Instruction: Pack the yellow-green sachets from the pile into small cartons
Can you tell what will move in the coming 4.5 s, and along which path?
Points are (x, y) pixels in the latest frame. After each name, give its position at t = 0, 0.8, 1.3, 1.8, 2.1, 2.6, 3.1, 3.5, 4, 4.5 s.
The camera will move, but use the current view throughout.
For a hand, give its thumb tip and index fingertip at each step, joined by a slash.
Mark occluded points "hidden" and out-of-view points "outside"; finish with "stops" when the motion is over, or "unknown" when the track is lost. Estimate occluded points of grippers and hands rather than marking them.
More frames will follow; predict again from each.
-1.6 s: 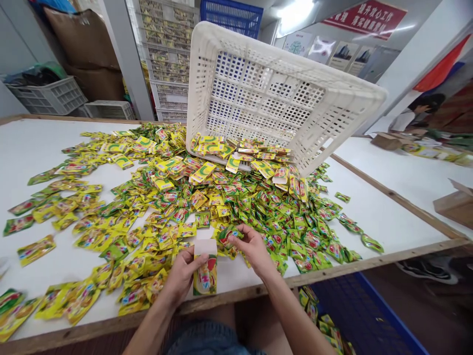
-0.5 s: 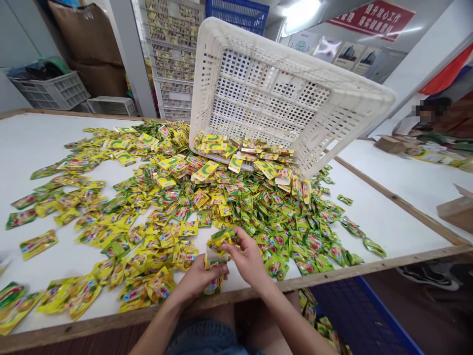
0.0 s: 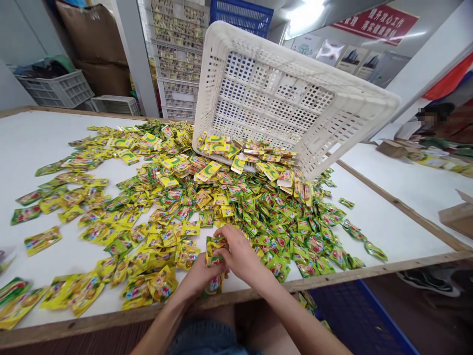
bunch of yellow-green sachets: (216, 248) (210, 259) hidden hidden hidden hidden hidden hidden hidden hidden
left hand: (231, 265)/(226, 266) (218, 259)/(207, 246) (219, 263)/(206, 248) (216, 262)/(205, 254) (216, 261)/(215, 259) (215, 260)/(216, 256) (217, 254)/(217, 252) (217, 263)/(218, 253) (213, 261)/(216, 259) (211, 260)/(216, 256)
right hand: (221, 248)/(216, 240) (218, 259)/(216, 256) (215, 261)/(213, 262) (226, 260)/(222, 254) (225, 255)/(221, 254) (224, 258)/(220, 257) (224, 251)/(221, 254) (233, 260)/(228, 257) (267, 221)/(262, 220) (203, 190)/(201, 183)

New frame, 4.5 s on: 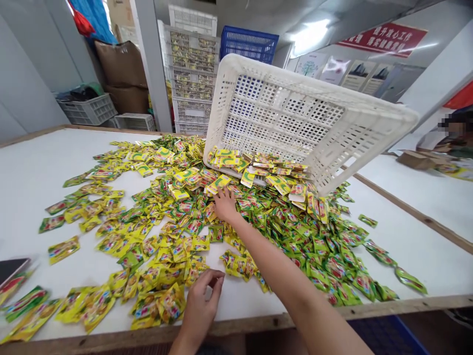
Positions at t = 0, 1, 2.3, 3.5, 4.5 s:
small yellow-green carton: (218, 184) (206, 305) (180, 280) (208, 283) (232, 305)
bunch of yellow-green sachets: hidden (204, 247) (212, 249) (232, 258) (232, 271)
left hand: (223, 280)/(227, 276) (221, 305)/(222, 290) (193, 268)/(189, 255) (220, 271)/(217, 258) (248, 290)/(242, 289)
right hand: (214, 203)/(212, 196) (202, 247)/(205, 243) (210, 256)/(211, 247) (231, 259)/(229, 251) (240, 269)/(233, 264)

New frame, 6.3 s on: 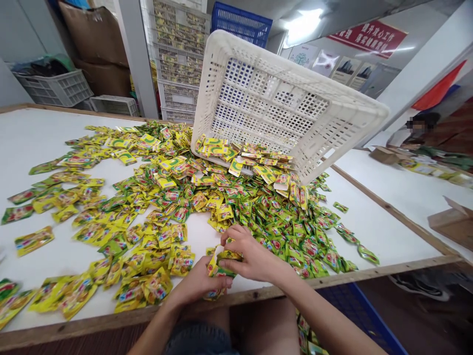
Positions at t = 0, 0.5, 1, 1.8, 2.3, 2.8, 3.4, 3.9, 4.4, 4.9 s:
small yellow-green carton: (215, 279) (215, 270) (212, 274) (210, 273) (207, 278) (206, 278) (208, 277) hidden hidden hidden
small yellow-green carton: (282, 182) (282, 182) (282, 182) (282, 182) (282, 182) (282, 182) (282, 182) (282, 182) (275, 183) (203, 297)
bunch of yellow-green sachets: (224, 259) (222, 255) (217, 253) hidden hidden hidden hidden hidden hidden hidden
left hand: (232, 282)/(230, 272) (230, 269)/(227, 259) (224, 263)/(221, 259) (217, 261)/(209, 246) (207, 263)/(205, 261) (207, 262)/(210, 258) (209, 265)/(211, 256) (209, 263)/(211, 260) (205, 262)/(206, 254) (211, 301)/(221, 297)
right hand: (221, 266)/(225, 263) (222, 259)/(222, 253) (217, 255)/(217, 249) (220, 257)/(222, 250) (217, 256)/(213, 260) (215, 261)/(211, 259) (216, 263)/(211, 260) (300, 222)/(297, 216) (287, 190)/(281, 190) (212, 242)/(207, 245)

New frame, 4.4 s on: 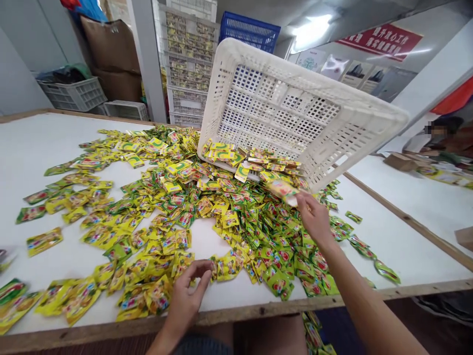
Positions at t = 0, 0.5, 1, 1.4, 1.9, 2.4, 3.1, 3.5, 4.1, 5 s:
small yellow-green carton: (285, 191) (207, 314) (203, 303) (202, 302) (188, 266) (201, 271) (215, 283) (218, 290) (221, 288) (215, 289)
bunch of yellow-green sachets: hidden hidden (187, 223) (204, 209) (221, 232) (222, 248) (220, 262) (223, 264) (221, 272) hidden
left hand: (209, 273)/(211, 264) (215, 318)/(227, 313) (211, 298)/(218, 286) (211, 297)/(217, 288) (194, 253)/(197, 240) (209, 262)/(211, 253) (233, 270)/(228, 270) (236, 276)/(232, 276) (234, 277)/(230, 265) (213, 273)/(210, 262)
right hand: (297, 199)/(290, 198) (218, 253)/(213, 256) (182, 224)/(187, 215) (199, 207)/(202, 205) (218, 232)/(215, 232) (223, 244)/(217, 242) (228, 255)/(217, 257) (230, 256)/(223, 255) (229, 268)/(225, 271) (224, 266)/(219, 267)

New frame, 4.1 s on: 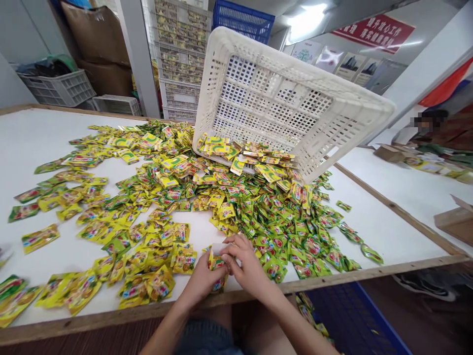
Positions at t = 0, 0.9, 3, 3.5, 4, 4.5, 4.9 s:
small yellow-green carton: (296, 192) (296, 192) (299, 191) (295, 188) (261, 224) (202, 255) (216, 257)
bunch of yellow-green sachets: hidden hidden hidden hidden hidden (274, 269) (266, 261)
left hand: (230, 265)/(227, 254) (210, 262)/(207, 251) unknown
right hand: (225, 256)/(222, 259) (221, 254)/(216, 255) (295, 196)/(302, 198) (290, 194)/(292, 197) (259, 244)/(258, 237) (272, 267)/(280, 265) (267, 260)/(270, 257)

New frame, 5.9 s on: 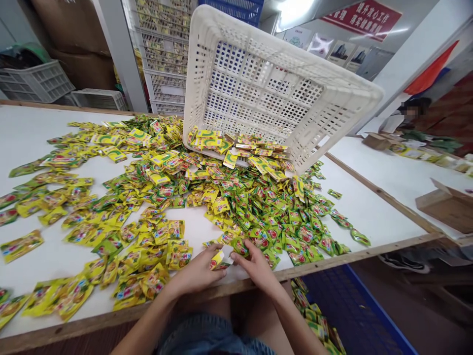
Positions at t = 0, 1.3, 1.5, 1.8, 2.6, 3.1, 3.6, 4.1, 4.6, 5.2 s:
small yellow-green carton: (217, 260) (213, 269) (211, 269) (212, 267) (216, 267) (217, 267) (219, 268) (221, 266) (232, 266) hidden
bunch of yellow-green sachets: (239, 247) (222, 245) (219, 247) (219, 250) (216, 253) hidden hidden hidden hidden hidden
left hand: (226, 273)/(230, 253) (234, 266)/(230, 262) (231, 265)/(228, 262) (231, 267)/(228, 263) (232, 264)/(231, 251) (217, 258)/(212, 249) (217, 255)/(219, 247) (222, 250)/(222, 250) (219, 257)/(216, 245) (212, 256)/(213, 261)
right hand: (235, 252)/(236, 246) (227, 247)/(224, 241) (223, 247)/(221, 240) (222, 253)/(222, 250) (222, 253)/(222, 255) (229, 251)/(229, 246) (228, 250)/(223, 246) (228, 247)/(225, 248) (247, 254)/(241, 250) (275, 187)/(272, 184)

